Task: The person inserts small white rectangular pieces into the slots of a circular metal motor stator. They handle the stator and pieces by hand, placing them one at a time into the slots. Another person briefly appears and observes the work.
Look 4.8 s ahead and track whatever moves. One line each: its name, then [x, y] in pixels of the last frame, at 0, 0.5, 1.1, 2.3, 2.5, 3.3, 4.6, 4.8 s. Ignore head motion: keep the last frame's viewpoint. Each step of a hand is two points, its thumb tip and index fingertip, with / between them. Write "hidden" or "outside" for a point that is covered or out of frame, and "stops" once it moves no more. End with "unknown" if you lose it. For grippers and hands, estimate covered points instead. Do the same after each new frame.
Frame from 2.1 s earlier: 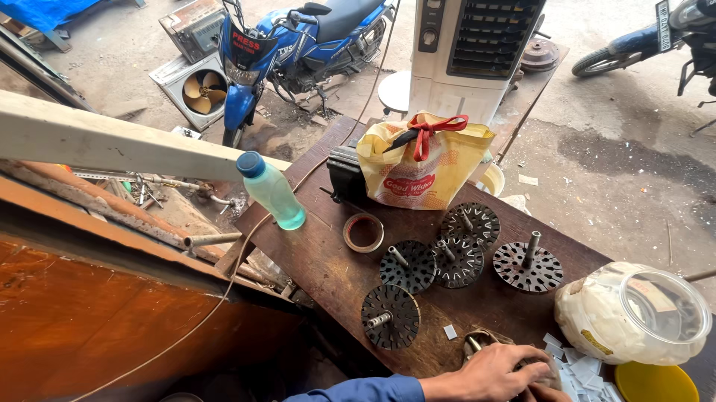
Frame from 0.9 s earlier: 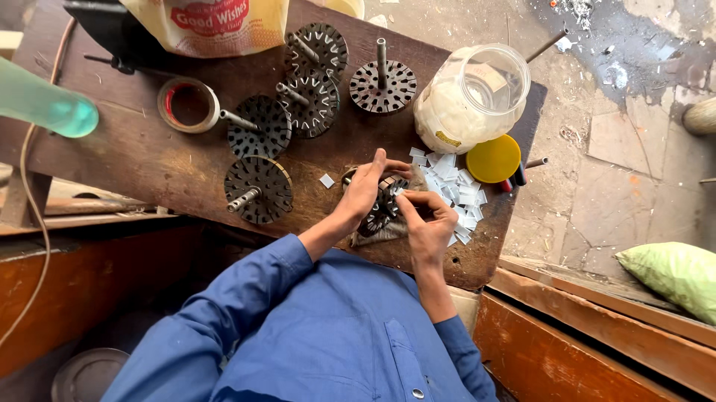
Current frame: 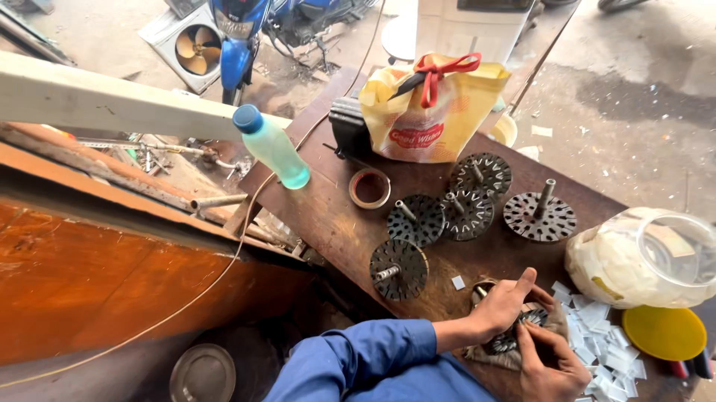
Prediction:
round metal stator with white slot inserts: [516, 329] [518, 336] [518, 331] [514, 331] [508, 335] [556, 343] [335, 229] [345, 231]
left hand: [531, 270]/[550, 306] [534, 275]/[552, 311] [527, 276]/[543, 308] [526, 275]/[545, 310] [519, 274]/[536, 311] [539, 346]/[515, 334] [332, 222]/[313, 232] [341, 223]/[327, 227]

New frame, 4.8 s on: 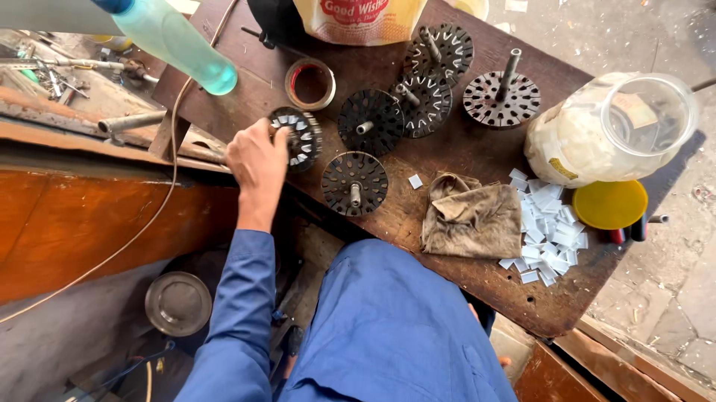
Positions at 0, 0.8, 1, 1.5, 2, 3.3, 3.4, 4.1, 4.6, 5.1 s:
round slotted metal stator with brass-colored rim: [355, 183] [368, 183] [429, 204] [474, 214] [471, 204] [476, 213] [476, 213] [476, 213] [474, 210] [469, 208]
left hand: [286, 129]/[270, 136] [376, 160]/[378, 176] [395, 158]/[395, 191] [435, 159]/[458, 180] [390, 244]/[413, 195] [488, 224]/[493, 214] [490, 224]/[492, 215] [485, 221]/[486, 221] [474, 190]/[492, 177] [471, 186]/[487, 180]
right hand: [498, 329]/[475, 291] [512, 344]/[483, 306] [514, 324]/[501, 296] [442, 240]/[504, 178] [454, 233]/[510, 185] [497, 229]/[505, 223] [499, 232]/[504, 224] [491, 235]/[495, 228] [492, 235]/[498, 231] [513, 235]/[508, 228]

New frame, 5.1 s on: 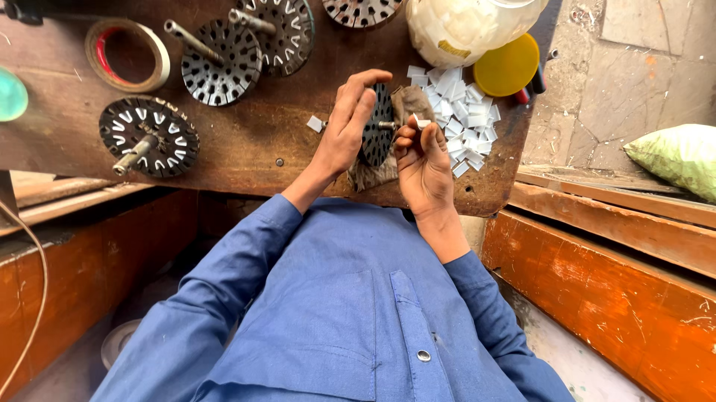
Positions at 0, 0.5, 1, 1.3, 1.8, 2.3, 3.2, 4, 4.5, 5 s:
round slotted metal stator with brass-colored rim: [376, 124] [367, 127] [371, 127] [369, 127] [370, 128] [390, 145] [395, 144] [400, 140] [391, 126] [387, 128]
small white rectangular piece: [422, 123] [381, 120] [382, 127] [384, 129] hidden hidden hidden hidden hidden hidden
left hand: [370, 94]/[386, 79] [350, 151]/[373, 67] [389, 194]/[361, 72] [393, 196]/[368, 73] [400, 188]/[375, 69] [406, 207]/[410, 84] [400, 191]/[405, 86] [400, 189]/[406, 84] [392, 174]/[376, 97] [393, 173]/[373, 96]
right hand: [434, 131]/[426, 125] [379, 127]/[382, 122] [383, 136]/[384, 132] [382, 137]/[385, 133] [392, 137]/[390, 133] [415, 146]/[419, 136] [417, 164]/[428, 141] [398, 162]/[422, 132] [386, 157]/[401, 128] [384, 158]/[399, 126]

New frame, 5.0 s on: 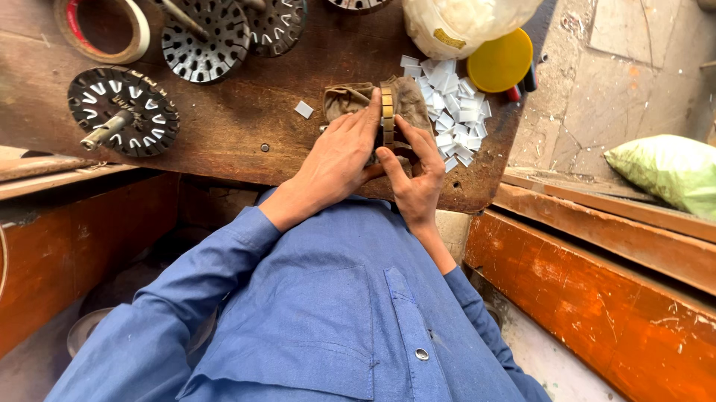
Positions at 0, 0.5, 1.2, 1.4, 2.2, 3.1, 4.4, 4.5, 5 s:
round slotted metal stator with brass-colored rim: [387, 118] [390, 118] [397, 117] [403, 115] [401, 113] [372, 107] stops
left hand: [389, 166]/[372, 86] [391, 163]/[376, 88] [390, 163]/[397, 117] [394, 162]/[403, 108] [394, 165]/[398, 98] [377, 148]/[348, 98] [383, 158]/[388, 137] [379, 152]/[376, 134] [389, 162]/[393, 146]
right hand: [381, 151]/[397, 119] [384, 151]/[412, 110] [391, 143]/[412, 111] [400, 138]/[416, 109] [414, 108]/[411, 99] [420, 66]/[424, 43] [405, 153]/[399, 143] stops

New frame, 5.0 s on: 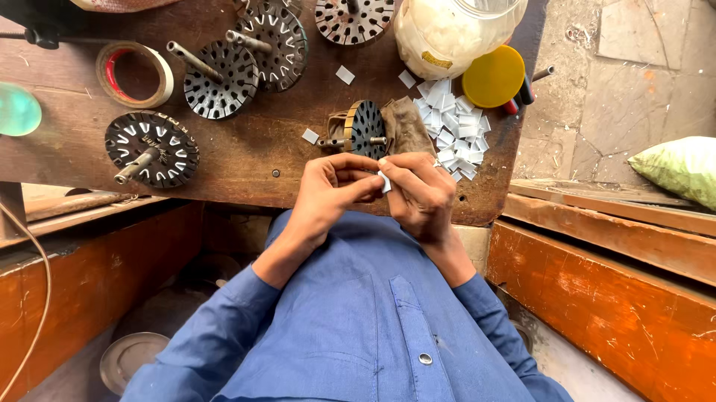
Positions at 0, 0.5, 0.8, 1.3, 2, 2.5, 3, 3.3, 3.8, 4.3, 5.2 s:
round slotted metal stator with brass-colored rim: [365, 133] [365, 133] [365, 133] [365, 133] [365, 133] [365, 133] [365, 133] [359, 136] [358, 139] [356, 144] [349, 146]
small white rectangular piece: [384, 181] [370, 165] [373, 164] [371, 178] [403, 171] [410, 179] [401, 177] [373, 148] [357, 134] hidden hidden
left hand: [376, 180]/[380, 165] [364, 168]/[368, 155] [364, 170]/[369, 156] [361, 177]/[365, 172] [358, 173]/[352, 124] [366, 171]/[347, 132] [349, 158]/[335, 121] [363, 168]/[339, 101] [364, 177]/[342, 114] [359, 185]/[344, 118] [357, 184]/[339, 122]
right hand: [389, 173]/[382, 163] [381, 181]/[371, 173] [383, 180]/[372, 170] [376, 189]/[370, 181] [405, 179]/[410, 175] [409, 187]/[422, 183] [402, 183]/[410, 180] [374, 151]/[374, 149] [361, 140]/[361, 135] [358, 158]/[359, 155] [358, 146]/[362, 144]

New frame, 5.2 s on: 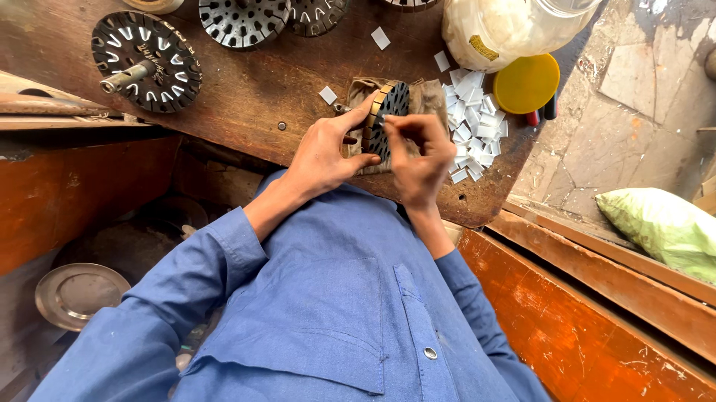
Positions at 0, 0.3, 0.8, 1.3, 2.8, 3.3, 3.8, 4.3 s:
small white rectangular piece: hidden hidden hidden [477, 106] [429, 127] [431, 126] [375, 100] [380, 107]
left hand: [378, 163]/[378, 92] [386, 140]/[381, 98] [390, 121]/[380, 123] [413, 132]/[421, 106] [418, 132]/[414, 129] [415, 132]/[414, 127] [377, 111]/[392, 95] [376, 118]/[393, 102]
right hand: [389, 124]/[394, 122] [414, 127]/[419, 124] [454, 105]/[467, 79] [473, 108]/[472, 98] [425, 142]/[427, 133] [428, 134]/[433, 132] [401, 116]/[401, 113] [395, 107]/[396, 103]

